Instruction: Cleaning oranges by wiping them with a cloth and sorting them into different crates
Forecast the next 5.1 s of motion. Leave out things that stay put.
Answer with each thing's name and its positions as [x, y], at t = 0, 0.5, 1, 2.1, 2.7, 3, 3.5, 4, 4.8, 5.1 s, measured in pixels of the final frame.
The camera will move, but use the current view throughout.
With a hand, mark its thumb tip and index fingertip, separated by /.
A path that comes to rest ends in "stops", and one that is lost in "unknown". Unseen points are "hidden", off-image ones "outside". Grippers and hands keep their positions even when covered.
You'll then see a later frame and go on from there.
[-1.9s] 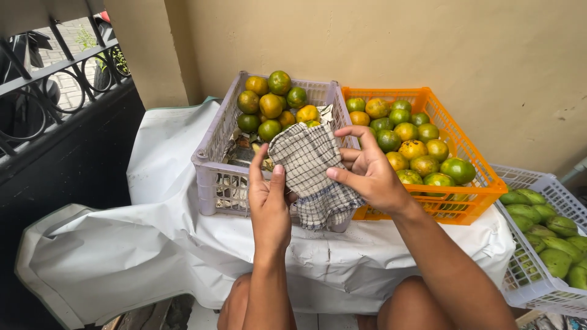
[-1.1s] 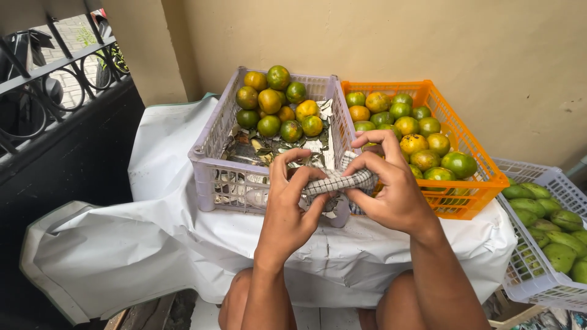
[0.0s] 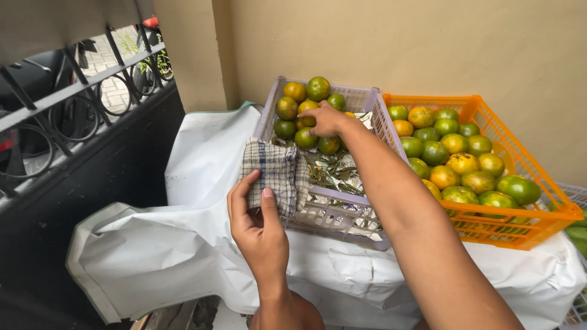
checkered cloth: [273, 176] [314, 167] [401, 189] [401, 157] [407, 158] [399, 166] [394, 156] [408, 157] [411, 158] [381, 189]
yellow-orange citrus fruit: [308, 112] [334, 85] [381, 180] [394, 186] [421, 194] [396, 188] [389, 182] [422, 195] [417, 192] [412, 192]
left hand: [269, 192]/[260, 173] [313, 190]/[298, 162] [379, 206]/[353, 175] [391, 201]/[347, 160] [410, 208]/[380, 165] [379, 197]/[352, 164] [380, 199]/[344, 168] [417, 216]/[389, 174] [408, 212]/[375, 175] [386, 206]/[363, 180]
right hand: [311, 135]/[300, 116] [323, 95]/[332, 68] [369, 202]/[384, 151] [408, 191]/[396, 158] [431, 175]/[404, 149] [418, 192]/[389, 164] [419, 185]/[391, 158] [443, 174]/[406, 170] [442, 174]/[399, 158] [395, 204]/[391, 158]

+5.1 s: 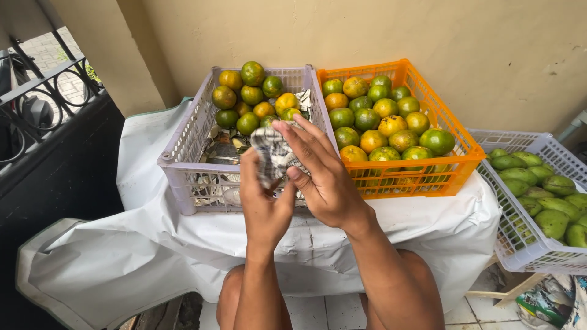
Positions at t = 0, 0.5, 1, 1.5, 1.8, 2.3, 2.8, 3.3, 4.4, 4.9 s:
checkered cloth: [273, 154] [299, 132] [310, 148] [284, 128] [278, 152] [287, 131] [313, 141] [290, 154] [308, 132] [278, 149]
yellow-orange citrus fruit: [296, 151] [290, 152] [318, 170] [274, 150] [291, 168] [279, 151] [314, 161] [300, 167] [309, 158] [288, 169]
left hand: [300, 171]/[274, 150] [304, 171]/[265, 147] [326, 190]/[303, 159] [281, 163]/[252, 147] [306, 176]/[279, 150] [288, 165]/[257, 149] [325, 179]/[296, 148] [312, 174]/[283, 151] [325, 181]/[291, 144] [279, 171]/[265, 158]
right hand: [288, 166]/[277, 123] [328, 136]/[302, 115] [332, 144]/[307, 119] [306, 153]/[292, 122] [301, 157]/[280, 128] [316, 147]/[293, 124] [336, 133]/[307, 122] [312, 159]/[290, 132] [332, 135]/[303, 117] [308, 159]/[280, 131]

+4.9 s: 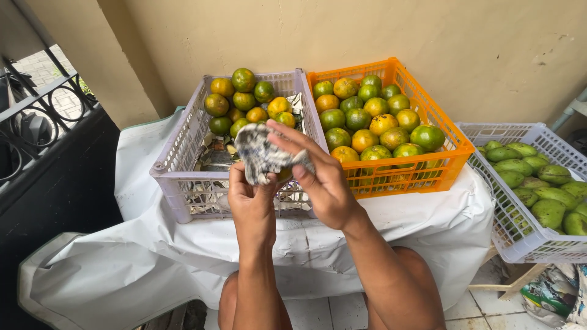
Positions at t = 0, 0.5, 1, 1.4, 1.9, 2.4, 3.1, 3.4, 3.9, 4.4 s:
checkered cloth: [266, 153] [282, 139] [278, 165] [286, 153] [291, 152] [291, 158] [307, 139] [281, 150] [246, 148] [261, 172]
yellow-orange citrus fruit: [279, 171] [275, 162] [296, 176] [298, 168] [289, 165] [293, 171] [301, 167] [252, 159] [227, 150] hidden
left hand: [271, 174]/[257, 162] [283, 180]/[256, 160] [307, 191]/[273, 165] [301, 182]/[273, 160] [302, 180]/[269, 160] [307, 185]/[267, 157] [322, 188]/[278, 153] [275, 167]/[227, 161] [240, 174]/[212, 146] [272, 185]/[269, 164]
right hand: [295, 162]/[267, 135] [309, 150]/[282, 126] [303, 162]/[275, 141] [317, 148]/[291, 138] [326, 147]/[297, 137] [321, 151]/[291, 139] [329, 133]/[302, 149] [301, 163]/[288, 189] [273, 176]/[260, 135] [272, 198]/[251, 157]

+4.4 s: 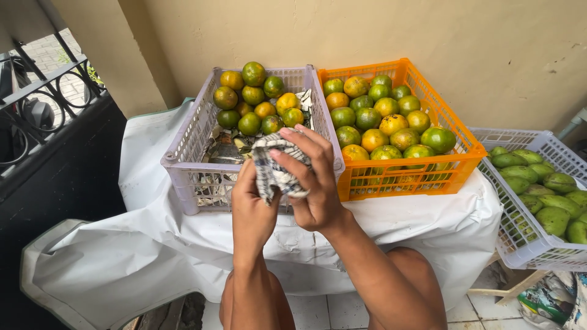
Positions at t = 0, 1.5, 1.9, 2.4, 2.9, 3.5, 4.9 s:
checkered cloth: [277, 167] [294, 154] [335, 135] [276, 136] [312, 143] [288, 143] [325, 145]
yellow-orange citrus fruit: hidden hidden [322, 158] [272, 160] [320, 165] [297, 164] [295, 155]
left hand: [283, 180]/[281, 159] [308, 184]/[295, 159] [329, 182]/[298, 146] [287, 164]/[256, 151] [316, 181]/[299, 149] [314, 173]/[294, 144] [313, 177]/[276, 143]
right hand: [287, 193]/[267, 151] [309, 165]/[283, 134] [357, 125]/[322, 124] [293, 165]/[285, 121] [339, 144]/[308, 122] [313, 151]/[294, 118] [355, 139]/[331, 110]

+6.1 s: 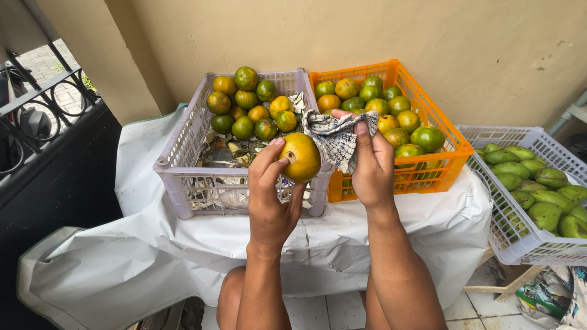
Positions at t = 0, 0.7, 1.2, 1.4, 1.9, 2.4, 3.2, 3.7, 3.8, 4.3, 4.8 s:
checkered cloth: [338, 138] [327, 141] [328, 141] [328, 141] [326, 141] [326, 141] [323, 142] [305, 140] [290, 146] [298, 147] [283, 152]
yellow-orange citrus fruit: [298, 157] [304, 162] [304, 162] [305, 162] [305, 164] [303, 164] [300, 165] [308, 164] [307, 167] [321, 168] [304, 167]
left hand: [308, 171]/[286, 157] [311, 173]/[321, 169] [308, 172]/[323, 168] [308, 174]/[325, 167] [307, 173]/[327, 175] [306, 172]/[329, 176] [305, 176]/[329, 179] [327, 178]/[293, 149] [319, 176]/[282, 147] [318, 180]/[294, 153] [312, 174]/[282, 152]
right hand: [360, 126]/[336, 114] [350, 130]/[324, 118] [350, 130]/[323, 119] [351, 129]/[323, 120] [351, 130]/[322, 120] [349, 131]/[320, 120] [347, 132]/[319, 121] [330, 147]/[305, 123] [324, 153]/[297, 118] [332, 148]/[310, 104] [316, 155]/[294, 116]

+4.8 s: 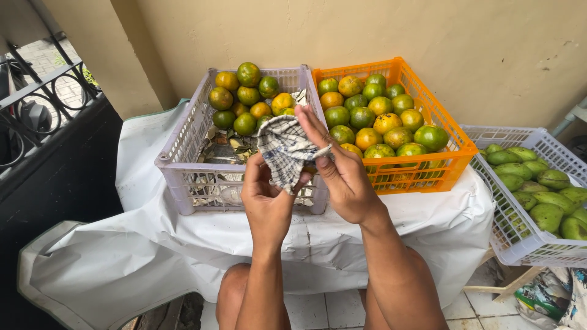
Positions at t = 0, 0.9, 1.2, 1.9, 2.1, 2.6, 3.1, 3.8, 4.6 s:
checkered cloth: [285, 150] [312, 125] [315, 129] [314, 137] [313, 131] [320, 148] [275, 143] [310, 141] [292, 130]
yellow-orange citrus fruit: [305, 166] [307, 155] [314, 158] [323, 165] [311, 158] [320, 176] [313, 171] [303, 164] [295, 162]
left hand: [313, 173]/[284, 150] [327, 173]/[300, 139] [323, 173]/[298, 141] [330, 184]/[315, 161] [324, 172]/[295, 149] [328, 194]/[314, 170] [284, 171]/[250, 160] [312, 179]/[283, 150] [278, 163]/[271, 137]
right hand: [318, 153]/[296, 114] [327, 131]/[305, 129] [330, 130]/[306, 117] [337, 125]/[305, 124] [336, 132]/[299, 130] [346, 145]/[306, 133] [295, 173]/[278, 132] [334, 142]/[305, 119] [309, 154]/[291, 120]

